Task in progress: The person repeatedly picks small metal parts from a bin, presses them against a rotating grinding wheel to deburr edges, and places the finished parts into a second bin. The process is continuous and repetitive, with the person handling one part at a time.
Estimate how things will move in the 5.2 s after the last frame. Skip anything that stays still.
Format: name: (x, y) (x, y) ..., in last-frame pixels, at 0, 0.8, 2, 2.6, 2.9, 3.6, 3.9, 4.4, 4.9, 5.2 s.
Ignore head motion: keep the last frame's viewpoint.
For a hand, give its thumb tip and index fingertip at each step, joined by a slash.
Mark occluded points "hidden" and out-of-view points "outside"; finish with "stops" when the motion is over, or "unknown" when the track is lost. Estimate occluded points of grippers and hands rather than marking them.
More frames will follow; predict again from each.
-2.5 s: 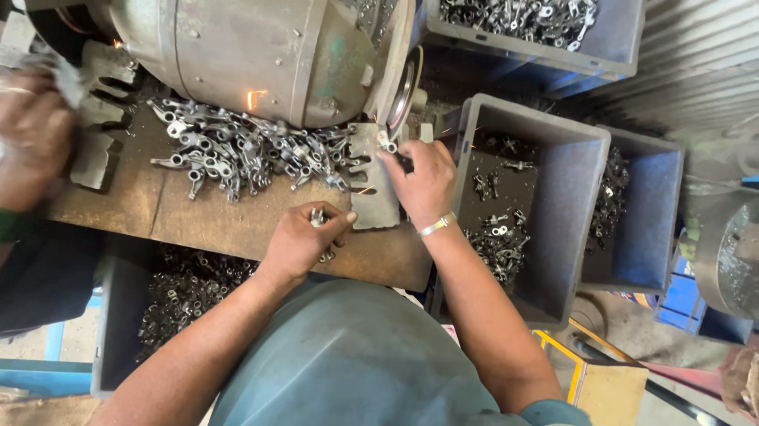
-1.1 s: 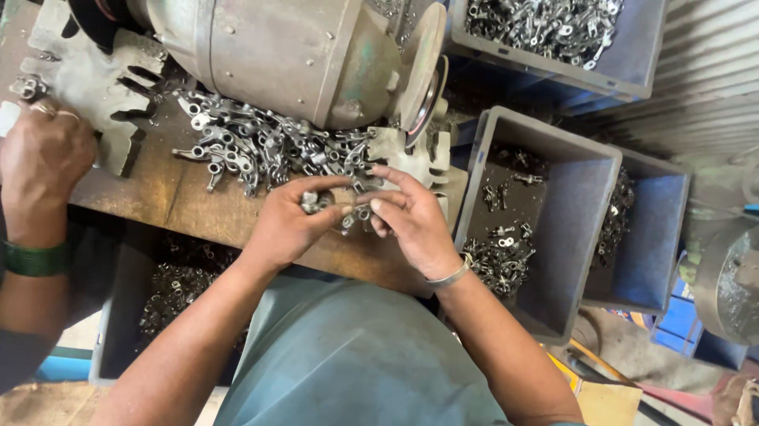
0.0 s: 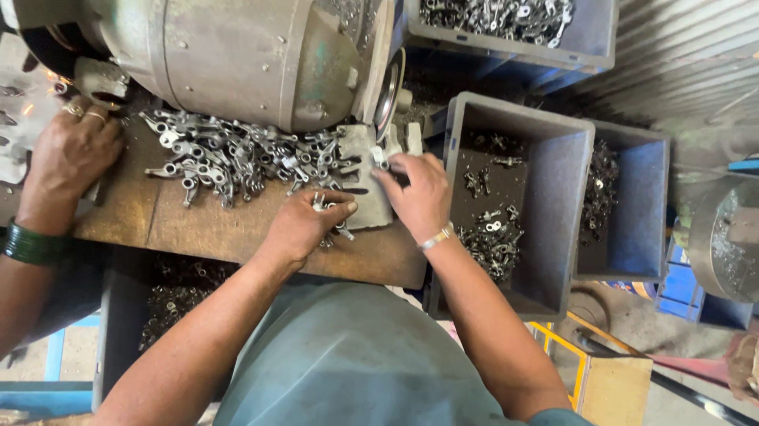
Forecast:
dark metal holding pin: (400, 176) (402, 196) (449, 233) hidden hidden (408, 170) (423, 197) (451, 245) (489, 277) (517, 277)
small bunch of metal rocker arms: (328, 217) (333, 228) (394, 233) (359, 233) (348, 223) (336, 238) (347, 231) (390, 216) hidden hidden
silver rocker arm: (381, 160) (384, 175) (424, 222) hidden hidden hidden hidden hidden hidden hidden
silver rocker arm: hidden hidden hidden (391, 215) (378, 193) (382, 155) (387, 199) (424, 202) hidden hidden
left hand: (355, 207)/(352, 202) (358, 222)/(357, 210) (417, 234)/(423, 214) (382, 229)/(387, 212) (371, 215)/(369, 185) (360, 233)/(361, 218) (370, 228)/(371, 208) (415, 192)/(416, 184) unknown
right hand: (373, 168)/(391, 160) (379, 189)/(399, 184) (440, 234)/(454, 224) (400, 234)/(407, 214) (387, 205)/(394, 194) (383, 164)/(398, 157) (399, 210)/(402, 203) (438, 234)/(450, 224) (478, 265)/(489, 260) (504, 261)/(515, 250)

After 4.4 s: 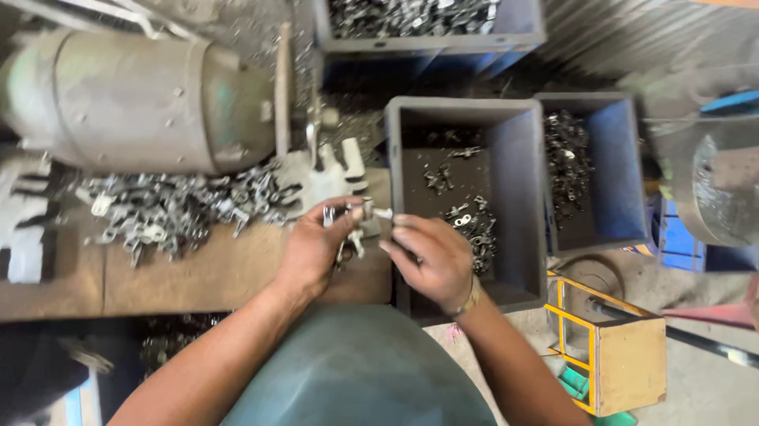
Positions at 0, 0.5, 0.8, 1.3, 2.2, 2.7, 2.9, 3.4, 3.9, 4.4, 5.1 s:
dark metal holding pin: (406, 251) (461, 272) (494, 265) hidden hidden hidden (295, 240) (352, 271) (333, 202) (333, 240) (342, 194)
large scoop of metal rocker arms: (472, 230) (472, 230) (472, 230) (479, 245) (451, 202) (245, 218) (227, 223) hidden hidden hidden hidden
silver rocker arm: hidden hidden hidden hidden hidden hidden hidden (312, 187) (312, 187) (315, 230) (321, 181)
right hand: (393, 242)/(400, 231) (448, 261)/(458, 255) (479, 251)/(487, 238) (466, 225)/(498, 198) (470, 179)/(457, 171) (286, 207)/(274, 185) (280, 238)/(266, 222) (334, 267)/(329, 259) (322, 209)/(328, 189) (329, 247)/(334, 199) (320, 195)/(335, 179)

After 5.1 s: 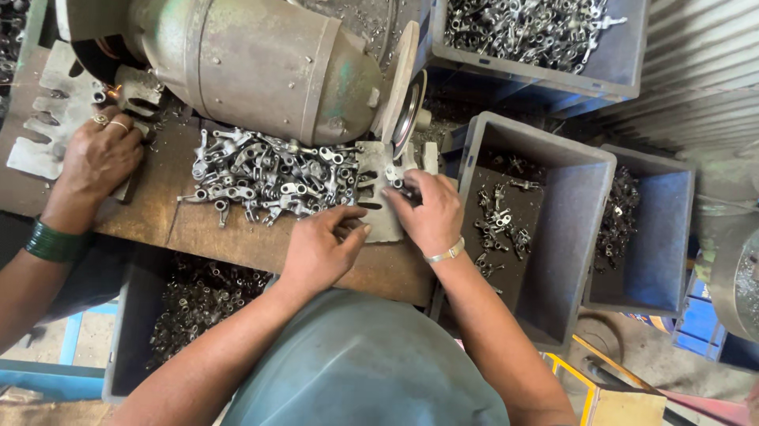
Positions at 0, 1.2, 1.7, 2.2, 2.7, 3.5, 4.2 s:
silver rocker arm: (394, 176) (373, 217) (394, 173) (397, 165) (485, 137) hidden hidden
left hand: (364, 225)/(359, 208) (356, 222)/(356, 211) (374, 229)/(372, 212) (357, 270)/(356, 256) (340, 209)/(327, 206) (381, 211)/(375, 198) (375, 249)/(372, 237)
right hand: (388, 189)/(407, 177) (388, 235)/(397, 208) (387, 183)/(405, 174) (389, 174)/(411, 171) (477, 150)/(489, 137) (393, 192)/(413, 186) (389, 175)/(412, 175)

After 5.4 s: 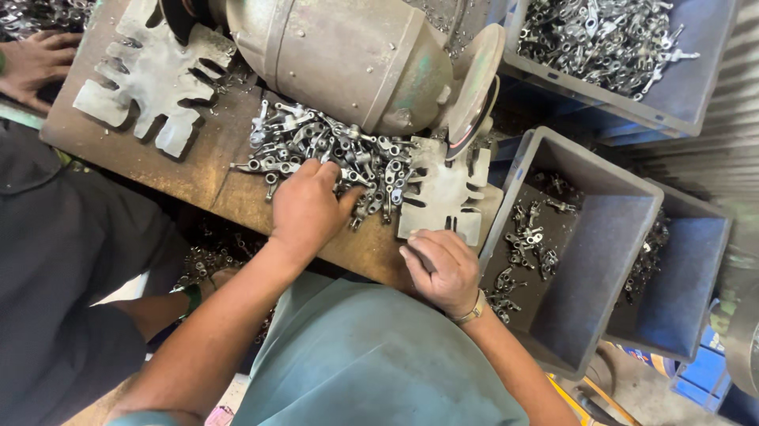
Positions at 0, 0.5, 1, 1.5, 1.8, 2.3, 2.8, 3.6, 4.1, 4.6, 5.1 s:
dark metal holding pin: (422, 259) (443, 233) (457, 198) (457, 182) (471, 196) (465, 197) (446, 218) (412, 255) (455, 210) (463, 182) (446, 227)
silver rocker arm: hidden (421, 216) (443, 179) (445, 162) (460, 175) (450, 179) (408, 229) hidden hidden hidden hidden
silver rocker arm: hidden hidden hidden hidden hidden hidden hidden hidden (438, 195) (448, 162) (426, 217)
handful of metal rocker arms: hidden hidden hidden hidden hidden hidden hidden (316, 224) (372, 225) (374, 259) (372, 226)
left hand: (358, 189)/(336, 181) (407, 215)/(411, 209) (411, 231)/(408, 216) (400, 251)/(397, 237) (401, 258)/(397, 245) (410, 249)/(411, 232) (406, 216)/(406, 217) (335, 222)/(325, 217) (394, 233)/(393, 219) (393, 268)/(388, 256) (403, 232)/(401, 219)
right hand: (406, 247)/(415, 239) (418, 230)/(438, 212) (431, 184)/(453, 181) (436, 165)/(460, 169) (445, 184)/(466, 187) (439, 189)/(462, 190) (414, 259)/(423, 252) (396, 246)/(406, 234) (428, 207)/(448, 200) (437, 165)/(462, 168) (427, 228)/(439, 227)

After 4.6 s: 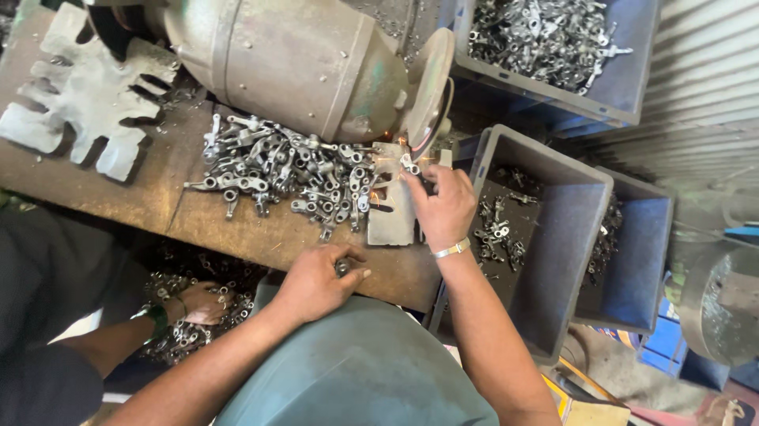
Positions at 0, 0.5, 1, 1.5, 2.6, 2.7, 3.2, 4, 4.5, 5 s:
dark metal holding pin: (426, 183) (412, 229) (399, 276) (390, 272) (414, 232) (425, 214) (423, 187) (408, 219) (398, 242) (381, 259)
silver rocker arm: (409, 164) (392, 221) hidden hidden hidden hidden hidden hidden hidden hidden
handful of metal rocker arms: (345, 266) (339, 234) (326, 257) hidden (327, 219) (332, 229) (339, 267) (355, 229) (307, 243) (322, 241)
silver rocker arm: hidden hidden hidden hidden (394, 215) (408, 193) (409, 167) (389, 235) hidden hidden
left hand: (365, 274)/(359, 262) (371, 238)/(368, 224) (325, 227)/(336, 241) (293, 214)/(293, 208) (355, 225)/(351, 228) (354, 234)/(350, 239) (363, 273)/(357, 268) (379, 233)/(370, 215) (303, 218)/(317, 215) (219, 163)/(213, 140)
right hand: (399, 168)/(424, 169) (394, 231)/(405, 229) (376, 267)/(391, 258) (373, 266)/(381, 263) (394, 229)/(404, 217) (402, 212)/(416, 194) (400, 171)/(423, 172) (396, 248)/(396, 245) (377, 242)/(389, 228) (359, 255)/(365, 249)

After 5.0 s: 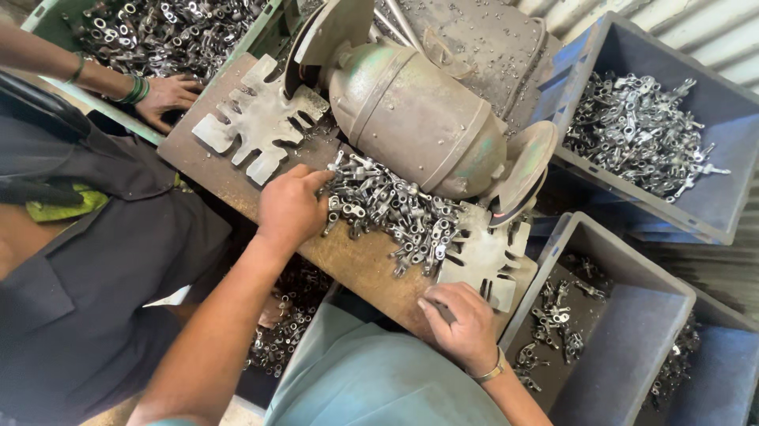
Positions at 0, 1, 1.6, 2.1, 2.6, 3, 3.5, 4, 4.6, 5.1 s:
dark metal holding pin: (442, 310) (492, 268) (496, 251) (486, 283) (473, 321) (455, 322) (441, 312) (462, 294) (486, 273) (495, 255)
handful of metal rocker arms: (393, 278) (418, 280) (386, 312) (423, 292) (391, 294) (300, 220) (360, 252) (414, 281) (383, 317) (384, 323)
silver rocker arm: hidden (483, 247) (485, 228) (465, 292) hidden hidden hidden hidden hidden hidden
silver rocker arm: hidden hidden hidden hidden hidden hidden hidden hidden (476, 252) (485, 233)
left hand: (329, 190)/(331, 171) (446, 278)/(447, 273) (400, 297)/(406, 295) (446, 300)/(449, 282) (394, 262)/(402, 274) (326, 224)/(325, 211) (299, 206)/(303, 203) (426, 276)/(425, 269) (396, 303)/(404, 295) (395, 311)/(401, 302)
right hand: (423, 301)/(430, 296) (470, 255)/(493, 246) (475, 237)/(499, 240) (472, 304)/(482, 307) (449, 305)/(467, 299) (436, 309)/(445, 305) (423, 301)/(429, 298) (441, 268)/(438, 255) (470, 261)/(487, 254) (478, 240)/(497, 247)

